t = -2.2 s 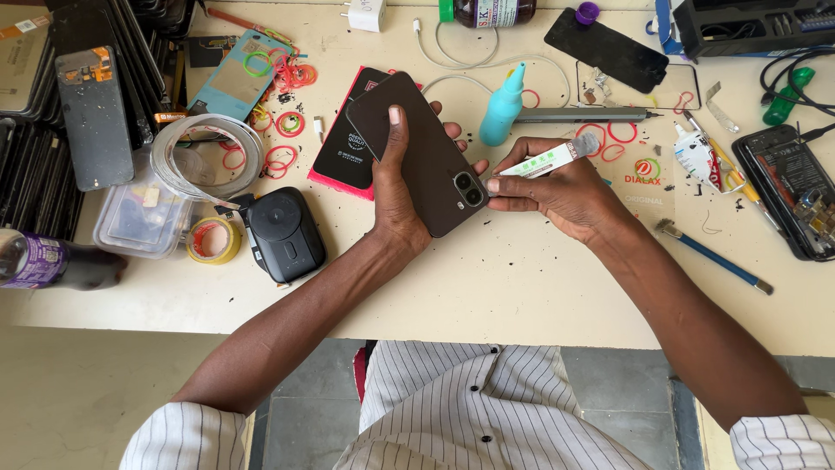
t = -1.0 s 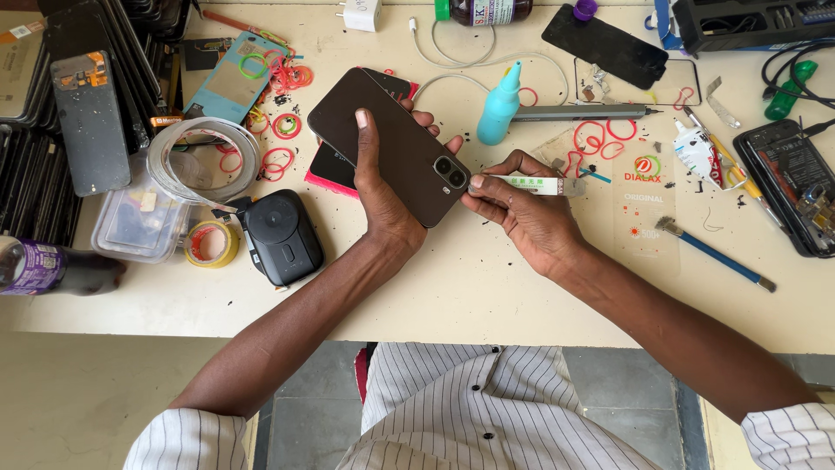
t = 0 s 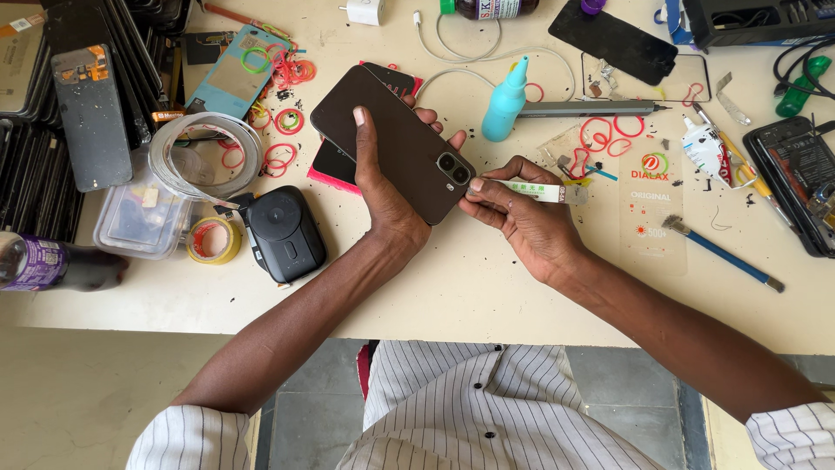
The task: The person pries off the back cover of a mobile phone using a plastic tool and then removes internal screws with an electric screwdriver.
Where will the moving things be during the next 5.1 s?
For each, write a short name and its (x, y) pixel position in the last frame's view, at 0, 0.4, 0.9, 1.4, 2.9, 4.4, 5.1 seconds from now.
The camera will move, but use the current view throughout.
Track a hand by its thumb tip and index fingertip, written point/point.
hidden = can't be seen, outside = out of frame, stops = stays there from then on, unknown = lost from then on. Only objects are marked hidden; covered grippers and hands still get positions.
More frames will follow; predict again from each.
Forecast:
black smartphone body: (393, 146) (393, 146) (392, 147) (392, 147) (389, 137) (477, 224) (477, 234)
phone back cover, gray inside: (393, 146) (393, 146) (393, 147) (392, 147) (390, 136) (477, 223) (476, 233)
white and green pry tool: (532, 192) (532, 193) (525, 197) (522, 201) (501, 217) (607, 134) (575, 118)
left hand: (354, 114)/(411, 103) (351, 115)/(409, 103) (349, 115)/(409, 101) (349, 118)/(409, 98) (337, 110)/(399, 87) (487, 136)/(545, 170) (485, 148)/(535, 173)
right hand: (481, 185)/(496, 187) (479, 188)/(490, 190) (476, 192)/(487, 195) (472, 195)/(483, 197) (452, 217)/(459, 217) (548, 170)/(557, 155) (548, 157)/(550, 128)

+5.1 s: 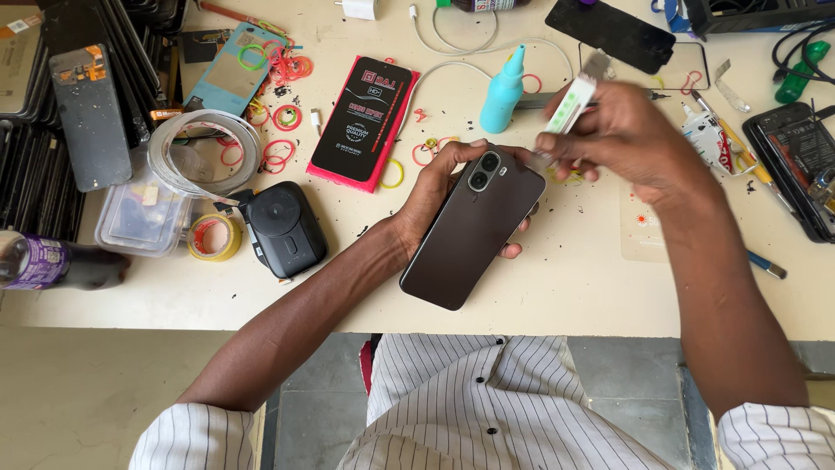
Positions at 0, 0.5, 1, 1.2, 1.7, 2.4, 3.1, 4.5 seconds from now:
black smartphone body: (472, 227) (455, 213) (449, 207) (451, 205) (457, 213) (442, 209) (444, 268) (444, 268)
phone back cover, gray inside: (472, 227) (465, 208) (457, 203) (459, 201) (476, 207) (506, 202) (464, 197) (472, 136)
white and green pry tool: (569, 108) (545, 130) stops
left hand: (480, 141)/(530, 165) (434, 113)/(478, 130) (410, 123)/(446, 124) (404, 117)/(445, 122) (402, 113)/(462, 136) (414, 102)/(457, 115) (458, 162)/(443, 148) (470, 139)/(455, 81)
right hand: (544, 149)/(546, 120) (524, 138)/(535, 142) (469, 186)/(483, 164) (467, 188)/(486, 171) (473, 181)/(474, 177) (524, 187)/(539, 184) (505, 201)/(496, 208) (489, 243)/(491, 108)

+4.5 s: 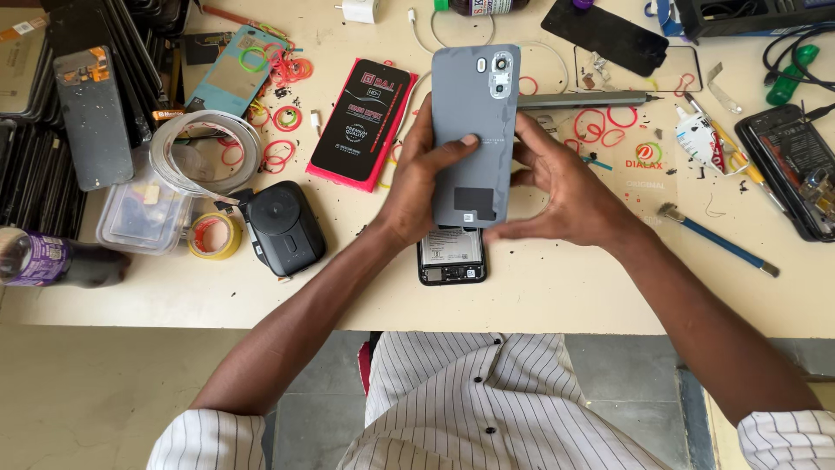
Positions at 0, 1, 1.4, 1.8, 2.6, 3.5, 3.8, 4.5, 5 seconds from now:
phone back cover, gray inside: (474, 137) (494, 167) (493, 176) (490, 181) (497, 201) (480, 120) (431, 124) (432, 73) (442, 75)
left hand: (472, 140)/(457, 83) (489, 176)/(495, 125) (489, 178)/(494, 132) (490, 186)/(498, 143) (495, 204)/(501, 148) (450, 123)/(444, 130) (464, 124)/(474, 108) (461, 112)/(462, 107) (469, 117)/(466, 111)
right hand: (490, 242)/(492, 109) (530, 141)/(524, 128) (545, 127)/(538, 95) (552, 124)/(540, 113) (533, 136)/(532, 133) (561, 113)/(560, 93) (509, 159)/(512, 152) (506, 137)/(505, 127) (504, 146)/(503, 143)

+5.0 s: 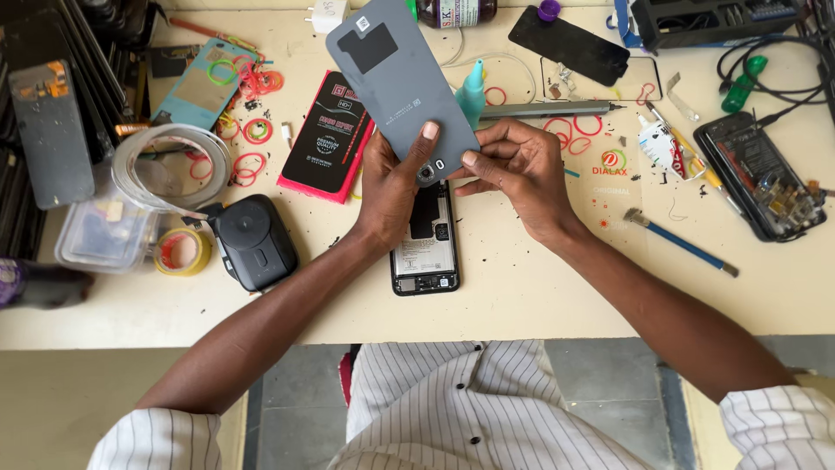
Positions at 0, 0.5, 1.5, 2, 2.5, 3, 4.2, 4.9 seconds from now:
phone back cover, gray inside: (403, 89) (399, 94) (419, 113) (454, 140) (453, 184) (446, 209) (521, 77) (490, 91)
turquoise squeeze bottle: (471, 95) (471, 95) (471, 95) (471, 95) (471, 95) (471, 95) (377, 49) (381, 49)
left hand: (431, 128)/(431, 122) (426, 130)/(425, 125) (441, 148)/(448, 147) (458, 177)/(459, 179) (443, 207)/(450, 179) (433, 181)/(435, 179) (358, 32)/(357, 5) (381, 18)/outside
right hand: (468, 155)/(468, 152) (467, 155)/(465, 157) (473, 154)/(476, 169) (484, 165)/(485, 132) (495, 143)/(521, 115) (506, 186)/(484, 145) (583, 91)/(585, 52) (541, 109)/(548, 72)

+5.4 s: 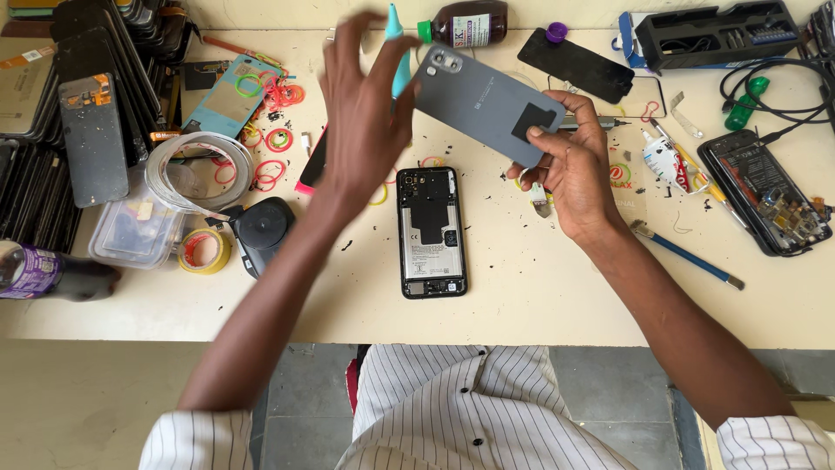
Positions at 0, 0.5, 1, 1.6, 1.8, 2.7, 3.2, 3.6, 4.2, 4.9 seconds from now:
black smartphone body: (432, 232) (432, 232) (436, 232) (399, 171) (413, 161) (475, 155) (490, 139) (494, 138) (452, 204) (428, 196)
phone back cover, gray inside: (488, 106) (492, 142) (524, 170) (515, 192) (493, 234) (455, 265) stops
left hand: (408, 91)/(409, 46) (444, 118)/(419, 64) (469, 249)/(422, 175) (409, 140)/(408, 120) (423, 117)/(428, 120) (419, 95)/(431, 125) (448, 139)/(465, 131) (445, 158)/(459, 137) (465, 153)/(500, 197) (441, 118)/(475, 127)
right hand: (534, 132)/(543, 100) (520, 160)/(516, 121) (534, 197)/(530, 113) (534, 220)/(504, 127) (508, 250)/(466, 184) (506, 174)/(492, 144) (519, 162)/(504, 133) (526, 160)/(509, 133) (521, 154)/(529, 138) (474, 229)/(485, 224)

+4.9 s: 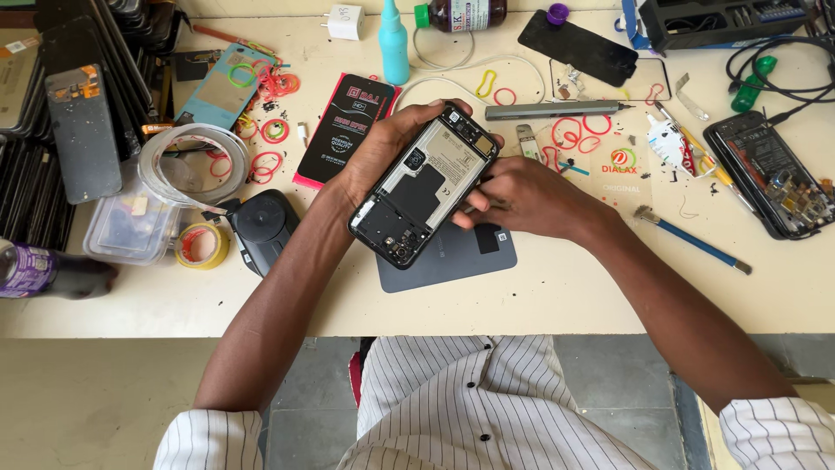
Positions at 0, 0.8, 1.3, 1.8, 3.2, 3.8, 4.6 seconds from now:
black smartphone body: (424, 185) (429, 211) (430, 216) (428, 227) (441, 224) stops
gray electric screwdriver: (556, 110) (543, 116) (554, 100) (568, 82) (587, 103) (582, 108) (564, 116)
left hand: (435, 105)/(471, 113) (437, 117)/(483, 141) (448, 153)/(480, 146) (444, 135)/(484, 163) (422, 131)/(482, 151) stops
right hand: (472, 218)/(483, 213) (554, 139)/(551, 115) (558, 108)/(560, 89) (554, 108)/(545, 84) (543, 120)/(562, 103) (544, 123)/(563, 105) (541, 121)/(550, 116)

